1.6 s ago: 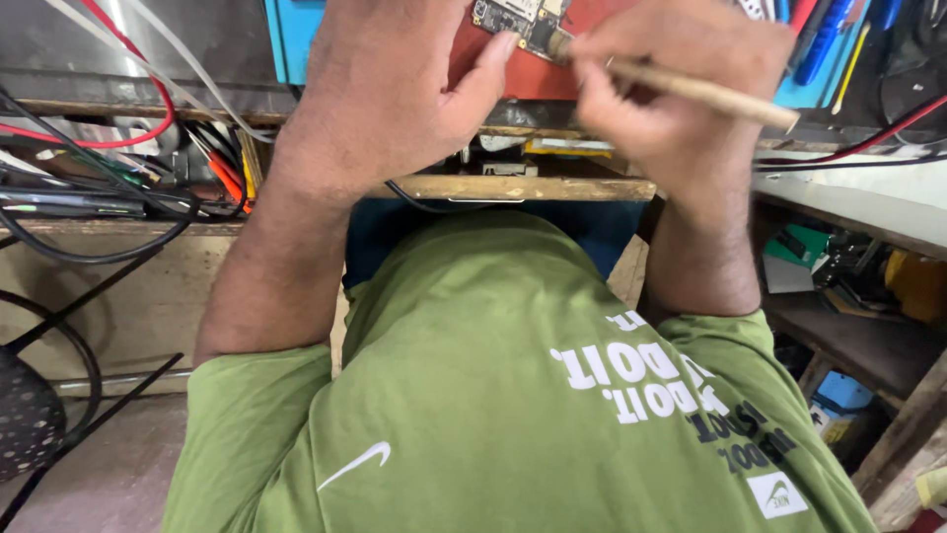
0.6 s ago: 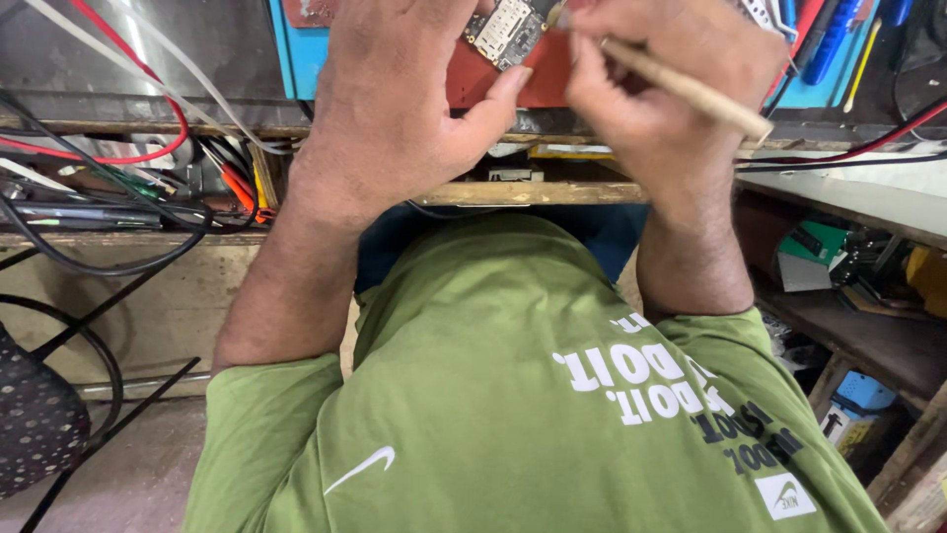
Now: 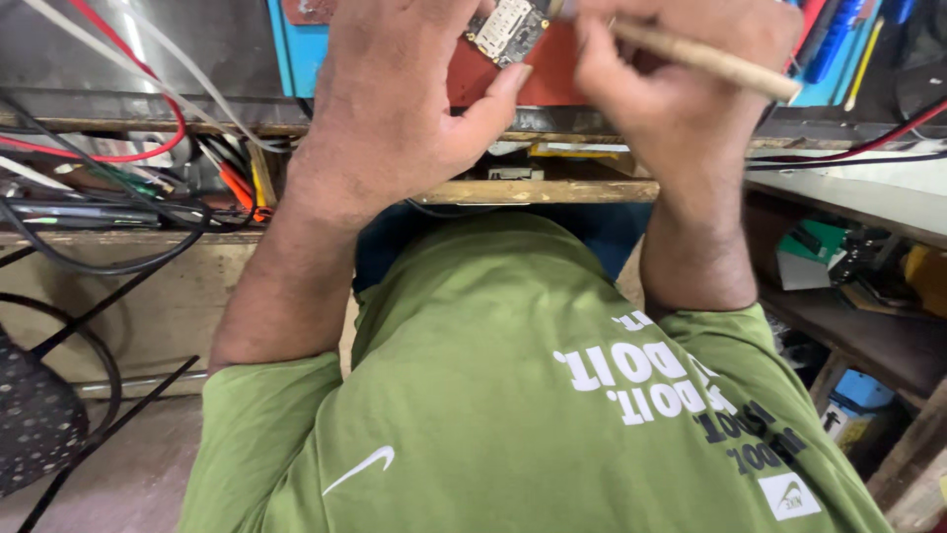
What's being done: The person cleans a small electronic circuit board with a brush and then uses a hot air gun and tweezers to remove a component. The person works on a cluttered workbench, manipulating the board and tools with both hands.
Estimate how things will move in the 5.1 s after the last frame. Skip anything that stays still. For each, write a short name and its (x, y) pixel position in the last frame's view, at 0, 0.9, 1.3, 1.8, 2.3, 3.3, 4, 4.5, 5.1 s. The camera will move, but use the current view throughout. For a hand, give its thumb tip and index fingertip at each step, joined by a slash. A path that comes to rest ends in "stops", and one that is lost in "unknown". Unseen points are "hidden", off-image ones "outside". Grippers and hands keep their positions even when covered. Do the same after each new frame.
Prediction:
small circuit board: (511, 25) (510, 29) (544, 35) (532, 27) (533, 33) (531, 44) (531, 37) (528, 37) (516, 36)
wooden-handled brush: (678, 49) (706, 66) (691, 75) (649, 89) (659, 73) outside (702, 51) (688, 53) (640, 69)
left hand: (499, 81)/(482, 8) (496, 97)/outside (526, 111)/outside (515, 105)/outside (520, 105)/outside (501, 110)/outside (507, 103)/outside stops
right hand: (597, 28)/(585, 14) (617, 20)/(630, 14) (601, 18)/(612, 19) (577, 35)/(590, 19) (592, 24)/(598, 10) (579, 17)/outside (591, 14)/(599, 4) (576, 7)/outside (570, 22)/(573, 14)

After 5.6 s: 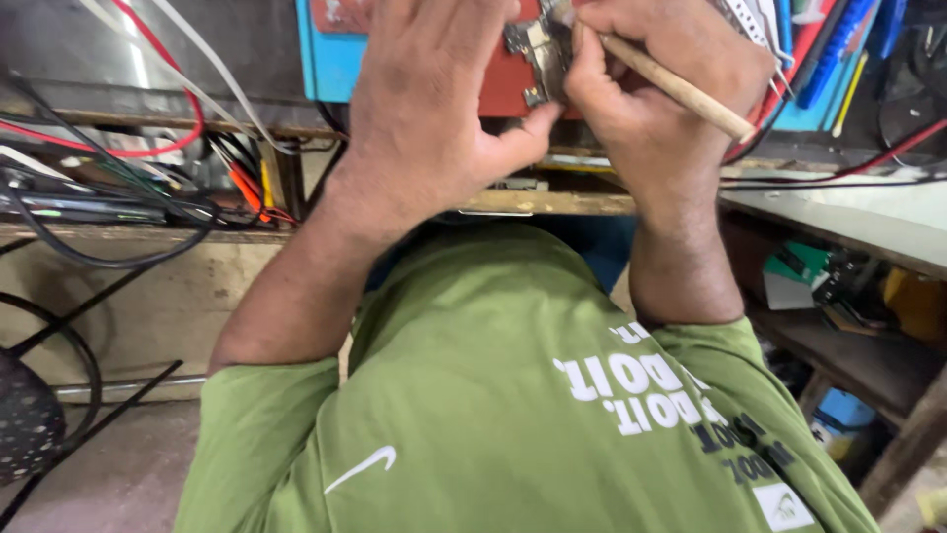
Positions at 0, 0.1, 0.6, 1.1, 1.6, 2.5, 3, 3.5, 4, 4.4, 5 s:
small circuit board: (540, 52) (535, 51) (545, 55) (551, 51) (551, 60) (589, 45) (600, 37) (607, 30) (606, 31) (604, 40) (603, 44)
wooden-handled brush: (654, 73) (654, 82) (720, 22) hidden hidden hidden hidden hidden hidden hidden hidden
left hand: (529, 110)/outside (530, 111)/outside (524, 109)/outside (527, 105)/outside (531, 110)/(522, 2) (560, 90)/(559, 18) (565, 84)/(536, 100) (573, 67)/(551, 73) (566, 70)/(566, 58) (579, 77)/(564, 69) (553, 90)/(556, 88)
right hand: (587, 34)/(591, 26) (589, 37)/(590, 30) (607, 25)/(618, 8) outside (539, 117)/(570, 9) (628, 83)/(629, 59) (656, 68)/(648, 53) (650, 58)/(661, 38) (648, 56)/(660, 40) (650, 69)/(650, 52) (649, 91)/(647, 62)

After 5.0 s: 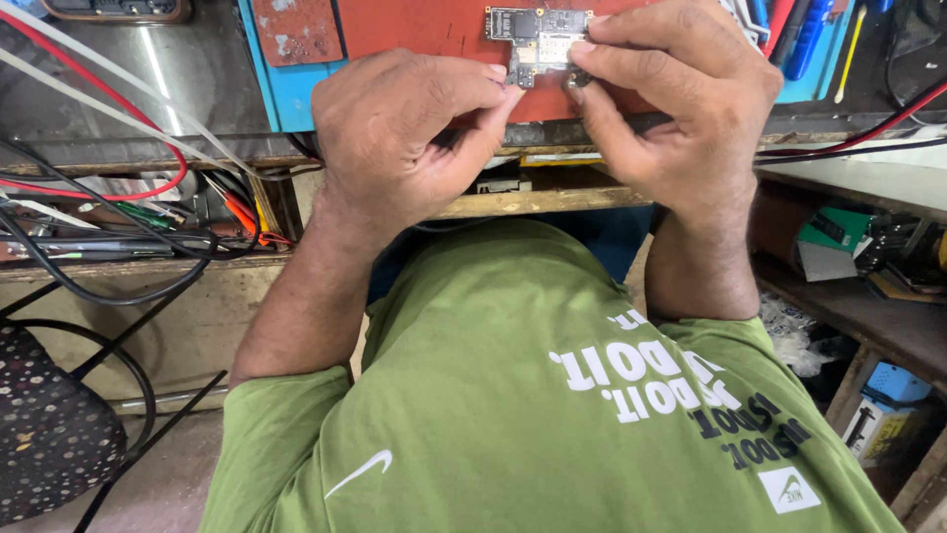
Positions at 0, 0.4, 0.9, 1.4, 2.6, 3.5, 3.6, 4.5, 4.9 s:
small circuit board: (540, 43) (536, 42) (542, 42) (529, 48) (525, 57) (485, 54) (490, 62) (541, 17) (539, 8)
left hand: (497, 94)/(492, 94) (497, 95)/(495, 86) (497, 89)/(498, 68) (482, 71)/(487, 41) (475, 79)/(482, 53) (513, 151)/(482, 113) (520, 144)/(488, 103) (478, 61)/(481, 37) (474, 36)/(469, 18)
right hand: (602, 83)/(589, 55) (583, 84)/(599, 18) (579, 96)/(602, 28) (553, 78)/(581, 59) (545, 88)/(577, 83) (584, 43)/(539, 3) (576, 33)/(533, 11) (584, 34)/outside (593, 23)/outside

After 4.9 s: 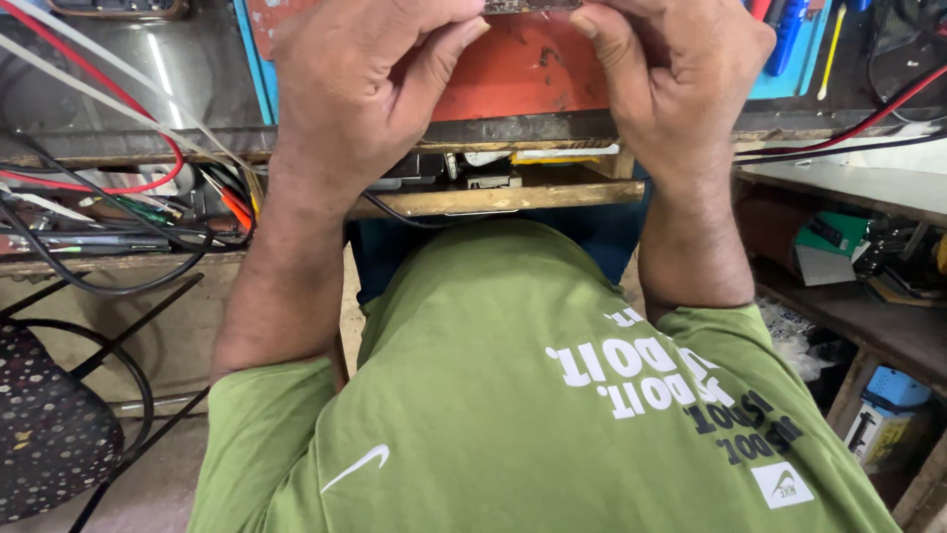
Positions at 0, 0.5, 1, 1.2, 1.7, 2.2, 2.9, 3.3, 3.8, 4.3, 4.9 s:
small circuit board: (528, 4) (521, 2) (523, 7) (509, 24) (504, 48) (515, 35) (500, 14) (505, 11) (516, 25) (521, 24) (515, 31)
left hand: (465, 31)/(460, 13) (457, 33)/(455, 10) (452, 43)/(456, 27) (438, 65)/(451, 50) (444, 42)/(461, 29) (493, 122)/(465, 45) (483, 61)/(437, 22) (485, 62)/(438, 15) (483, 83)/(445, 66) (484, 83)/(451, 71) (460, 45)/(455, 21)
right hand: (581, 19)/outside (580, 29)/(589, 5) (582, 23)/(582, 8) (594, 71)/(573, 50) (585, 79)/(555, 24) (568, 74)/(574, 23) (555, 45)/outside (547, 36)/outside (562, 43)/(575, 18) (561, 40)/(579, 15) (574, 26)/(577, 17)

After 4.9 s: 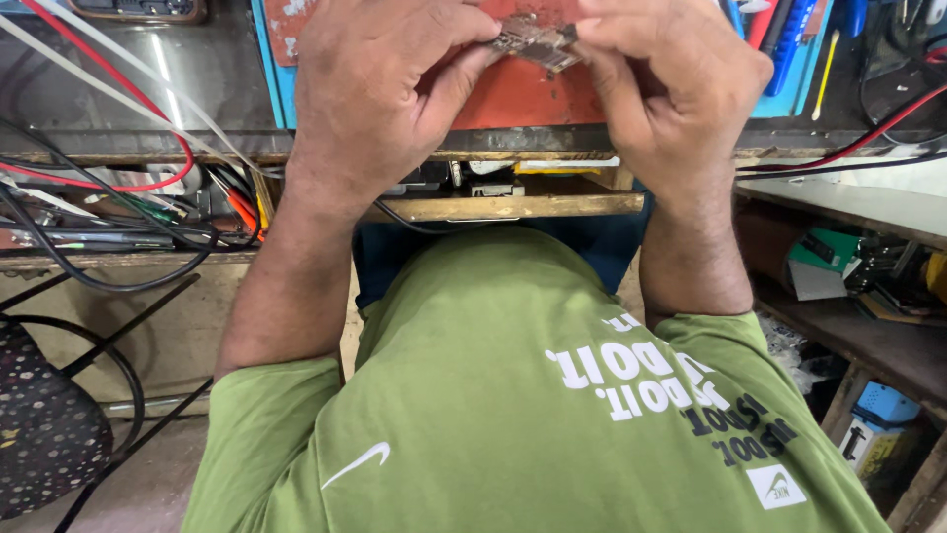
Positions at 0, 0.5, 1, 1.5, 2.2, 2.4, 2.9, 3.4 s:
small circuit board: (536, 41) (530, 35) (524, 36) (518, 42) (527, 57) (532, 55) (529, 58) (510, 43)
left hand: (482, 54)/(479, 30) (478, 51)/(480, 42) (455, 37)/(463, 33) (468, 53)/(469, 55) (471, 53)/(470, 58) (472, 62)/(473, 66) (480, 61)/(476, 41) (527, 67)/(497, 19)
right hand: (593, 39)/(597, 30) (560, 70)/(580, 58) (574, 70)/(582, 55) (547, 71)/(542, 50) (568, 59)/(567, 62) (571, 59)/(567, 58) (562, 79)/(578, 88) (541, 107)/(562, 105)

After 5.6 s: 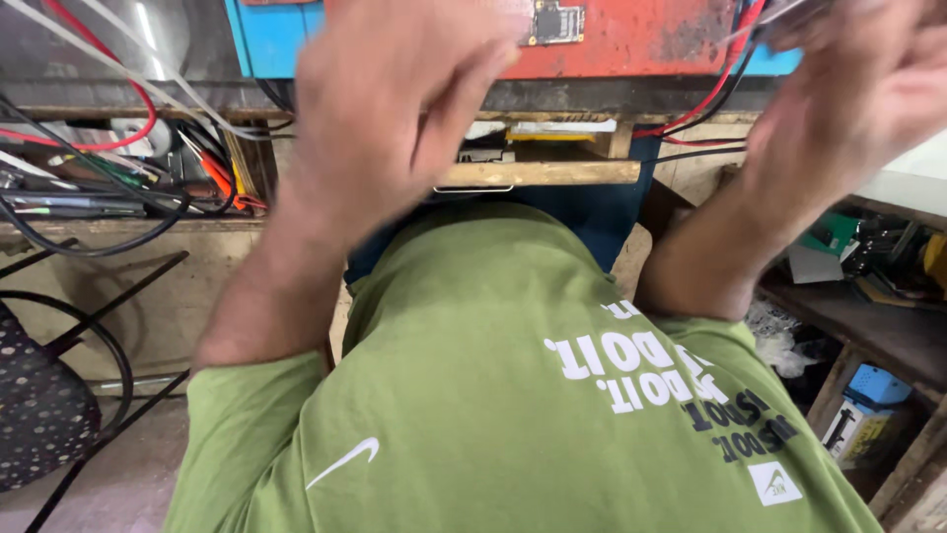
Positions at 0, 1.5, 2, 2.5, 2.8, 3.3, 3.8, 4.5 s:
flat silver tweezers: hidden outside outside outside outside outside outside (395, 397)
left hand: (505, 78)/(473, 53) (365, 233)/(369, 241) unknown

